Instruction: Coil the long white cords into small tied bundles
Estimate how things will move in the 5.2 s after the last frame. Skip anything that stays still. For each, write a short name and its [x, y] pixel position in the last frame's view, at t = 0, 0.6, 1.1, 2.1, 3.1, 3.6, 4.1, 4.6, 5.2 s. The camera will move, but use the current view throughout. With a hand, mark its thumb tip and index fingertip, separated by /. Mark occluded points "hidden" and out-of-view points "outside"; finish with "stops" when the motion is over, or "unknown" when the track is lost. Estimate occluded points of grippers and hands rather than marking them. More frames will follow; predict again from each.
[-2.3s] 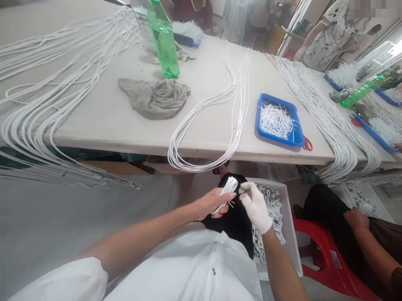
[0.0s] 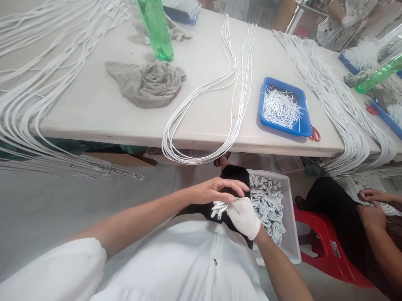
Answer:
coiled white cord bundle: [220, 209] [220, 211] [225, 191] [227, 198] [229, 197] [231, 202] [231, 199] [230, 201] [248, 203]
left hand: [235, 197]/[242, 192] [231, 199]/[238, 187] [226, 209]/[225, 206] [230, 215]/[233, 205] [228, 216]/[234, 205] [231, 213]/[226, 209] [230, 199]/[227, 205] [225, 202]/[227, 204] [228, 203]/[230, 196]
right hand: [229, 204]/[228, 215] [224, 204]/[224, 213] [228, 200]/[233, 209] [232, 203]/[236, 209] [233, 205]/[230, 211] [240, 200]/[237, 188] [244, 192]/[239, 190] [243, 190]/[236, 194] [260, 204]/[255, 200]

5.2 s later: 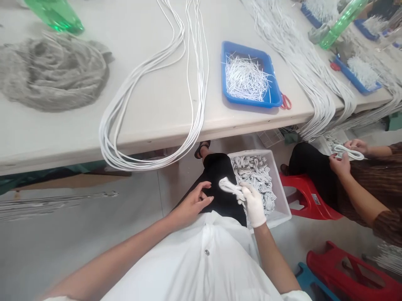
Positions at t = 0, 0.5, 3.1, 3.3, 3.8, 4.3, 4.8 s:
long white cord: hidden hidden [225, 162] [225, 173] [221, 179] [214, 184] [216, 191]
left hand: [211, 198]/[213, 189] [200, 192]/[201, 194] [239, 176]/[239, 190] [243, 230]/[246, 219] [199, 136]/[202, 155] [224, 188]/[223, 172] [218, 200]/[222, 168]
right hand: [245, 188]/[240, 185] [268, 174]/[266, 173] unknown

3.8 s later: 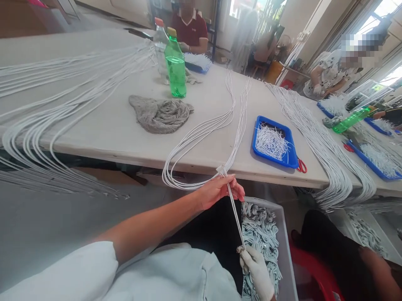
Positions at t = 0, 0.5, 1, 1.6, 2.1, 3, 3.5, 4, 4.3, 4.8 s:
long white cord: [236, 217] [231, 219] [229, 228] [222, 240] [225, 178] [231, 224] [213, 190] [214, 190] [217, 207] [209, 179]
left hand: [236, 175]/[233, 189] [242, 225]/[242, 210] [228, 239]/[240, 206] [222, 258]/[215, 260] [223, 198]/[227, 207] [235, 234]/[241, 244] [218, 199]/[224, 203] [220, 203]/[229, 203] [212, 199]/[218, 209] [219, 189]/[222, 191]
right hand: [242, 248]/[242, 264] [233, 232]/[228, 241] [230, 233]/[226, 246] [232, 238]/[227, 239] [250, 223]/[245, 220] [269, 233]/[265, 230] [252, 225]/[247, 220] [242, 235]/[237, 226] [266, 223]/[258, 219] [248, 232]/[243, 226]

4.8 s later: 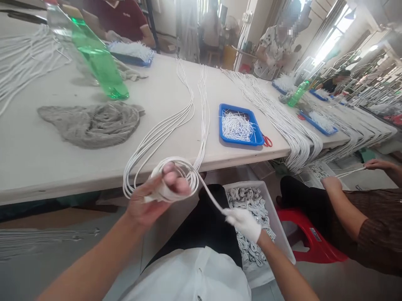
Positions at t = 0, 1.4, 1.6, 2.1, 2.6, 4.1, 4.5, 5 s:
long white cord: [176, 179] [183, 199] [193, 212] [196, 216] [193, 210] [207, 210] [204, 214] [203, 215]
left hand: [183, 185]/[187, 185] [187, 195]/[189, 206] [200, 210]/[200, 227] [201, 229]/[209, 238] [186, 215]/[187, 228] [214, 220]/[218, 229] [212, 213]/[219, 230] [206, 212]/[204, 219]
right hand: [232, 213]/[227, 210] [232, 217]/[232, 198] [215, 214]/[217, 185] [208, 204]/[200, 193] [232, 187]/[228, 188] [215, 214]/[211, 188] [207, 215]/[199, 197] [210, 207]/[205, 194]

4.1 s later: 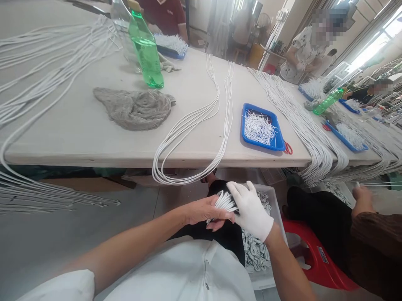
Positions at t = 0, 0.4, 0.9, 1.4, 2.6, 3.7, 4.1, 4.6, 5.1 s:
long white cord: [224, 205] [222, 208] [220, 208] [219, 206] [221, 201] [217, 213] stops
left hand: [232, 216]/[234, 225] [231, 208]/[236, 226] [225, 207]/[222, 213] [221, 226]/[215, 231] [224, 218]/[214, 213] [220, 227]/[222, 231] [228, 233]/[225, 230] [226, 224]/[222, 220] [226, 222]/[222, 220]
right hand: [230, 210]/[229, 184] [224, 210]/[218, 191] [227, 202]/[224, 189] [225, 203]/[223, 191] [226, 198]/[223, 185] [221, 204]/[217, 194] [220, 206]/[214, 194] [221, 205]/[219, 194] [219, 204]/[223, 208]

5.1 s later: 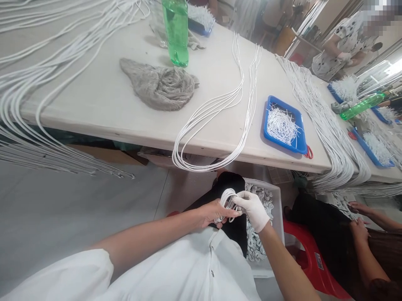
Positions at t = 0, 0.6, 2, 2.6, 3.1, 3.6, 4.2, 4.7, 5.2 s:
long white cord: [227, 205] [224, 210] [230, 206] [226, 213] [224, 207] [230, 198] [227, 193] [228, 183] [230, 171]
white twist tie: hidden hidden hidden hidden hidden hidden hidden [298, 130] [320, 132]
left hand: [239, 216]/[233, 213] [234, 226]/[234, 222] [237, 219]/[235, 214] [241, 216]/[236, 221] [238, 211]/[228, 211] [232, 209]/[228, 207] [231, 207]/[225, 203] unknown
right hand: [234, 198]/[236, 202] [233, 200]/[229, 187] [236, 191]/[236, 203] [233, 192]/[233, 201] [232, 191]/[228, 191] [236, 195]/[231, 185] [251, 178]/[247, 168] [302, 129]/[302, 128] [316, 133]/[314, 134]

